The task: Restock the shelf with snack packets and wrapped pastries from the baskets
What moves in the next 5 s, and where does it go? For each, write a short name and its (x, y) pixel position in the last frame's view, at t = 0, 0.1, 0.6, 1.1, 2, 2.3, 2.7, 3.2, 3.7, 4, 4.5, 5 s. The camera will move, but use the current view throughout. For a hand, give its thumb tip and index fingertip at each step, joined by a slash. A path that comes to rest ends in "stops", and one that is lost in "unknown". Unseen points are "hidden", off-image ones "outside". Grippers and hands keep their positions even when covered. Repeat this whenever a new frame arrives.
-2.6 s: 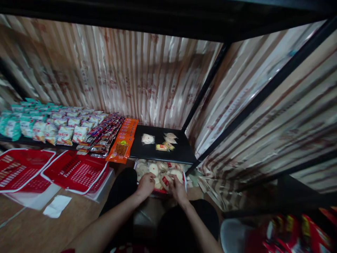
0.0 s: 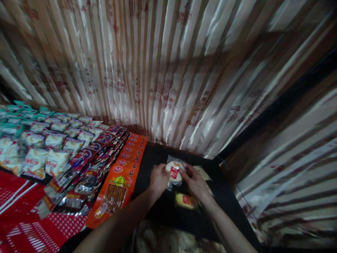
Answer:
round white pastry in clear wrapper with red label: (174, 172) (168, 159) (156, 146) (154, 144) stops
right hand: (179, 169)/(179, 166) (173, 158)/(173, 155) (160, 146)/(160, 142) (158, 144)/(160, 139) (136, 181)/(139, 174) (138, 177)/(140, 171) (136, 177)/(139, 171) (134, 176)/(137, 171) (135, 177)/(137, 171) (153, 206)/(156, 196) outside/(186, 252) outside/(177, 242)

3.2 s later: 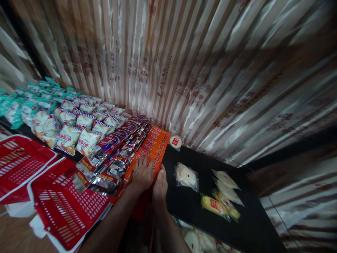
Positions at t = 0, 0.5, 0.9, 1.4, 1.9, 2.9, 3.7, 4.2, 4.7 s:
round white pastry in clear wrapper with red label: hidden hidden hidden hidden hidden (215, 210) (179, 145) stops
left hand: (153, 169)/(153, 159) (154, 166)/(153, 158) (181, 193)/(185, 186) (192, 250)/(193, 248) (200, 250)/(198, 248) (202, 199)/(201, 190) (177, 151)/(177, 147) (177, 153)/(178, 151) (177, 155)/(177, 151)
right hand: (163, 171)/(162, 165) (164, 171)/(162, 165) (186, 205)/(184, 195) outside outside/(201, 244) (227, 217)/(214, 210) (180, 151)/(179, 151) (181, 150)/(180, 150) (182, 148)/(183, 145)

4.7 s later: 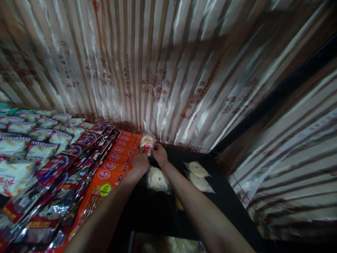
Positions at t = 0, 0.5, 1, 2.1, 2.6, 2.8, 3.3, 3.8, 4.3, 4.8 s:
round white pastry in clear wrapper with red label: hidden hidden hidden outside hidden hidden outside outside (171, 202) (149, 152)
left hand: (146, 158)/(148, 153) (155, 193)/(160, 176) (157, 193)/(161, 181) outside unknown
right hand: (152, 149)/(154, 145) (172, 181)/(165, 175) (200, 235)/(188, 225) unknown

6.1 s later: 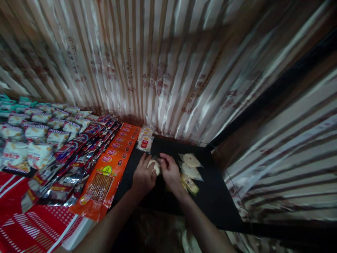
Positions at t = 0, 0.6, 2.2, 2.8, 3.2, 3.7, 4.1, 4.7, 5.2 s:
round white wrapped pastry with red dot and label: (154, 167) (148, 188) (146, 154) (145, 148) (144, 144) stops
left hand: (154, 170)/(156, 163) (148, 206)/(150, 194) (141, 161)/(139, 155) (140, 160)/(141, 150) (140, 157)/(140, 147) (142, 160)/(141, 149) (158, 243)/(167, 234) (145, 244)/(150, 241) (152, 243)/(158, 244)
right hand: (162, 159)/(160, 155) (168, 211)/(164, 202) unknown

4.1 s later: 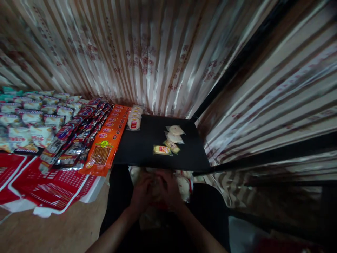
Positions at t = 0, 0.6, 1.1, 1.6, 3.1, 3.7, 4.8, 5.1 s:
round white pastry in clear wrapper with red label: hidden hidden (149, 189) (144, 187) (136, 132) (134, 127) stops
left hand: (149, 183)/(155, 178) (140, 186)/(144, 185) (142, 180)/(146, 181) (134, 176)/(134, 168) (133, 140)/(130, 130) (131, 137)/(133, 128) (144, 185)/(146, 174) (145, 187)/(145, 177)
right hand: (158, 177)/(153, 172) (153, 189)/(147, 186) (155, 189)/(150, 182) (153, 189)/(151, 175) (139, 134)/(139, 134) (139, 129)/(139, 129) (149, 179)/(145, 173) (151, 180)/(148, 172)

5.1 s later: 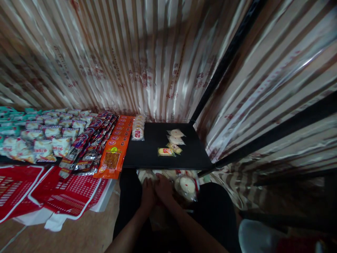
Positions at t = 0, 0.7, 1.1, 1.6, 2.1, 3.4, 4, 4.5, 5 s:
round white pastry in clear wrapper with red label: hidden (154, 183) (150, 177) (144, 171) (139, 147) (137, 137) stops
left hand: (154, 188)/(152, 180) (147, 187)/(147, 178) (143, 181)/(145, 171) (139, 170)/(144, 163) (135, 160)/(136, 152) (137, 148)/(135, 140) (149, 175)/(150, 165) (157, 194)/(153, 184) (152, 188)/(152, 181)
right hand: (158, 182)/(155, 175) (157, 181)/(153, 177) (156, 180)/(152, 169) (148, 171)/(143, 160) (143, 149)/(145, 148) (143, 141)/(144, 138) (151, 167)/(145, 163) (164, 187)/(161, 183) (159, 183)/(156, 180)

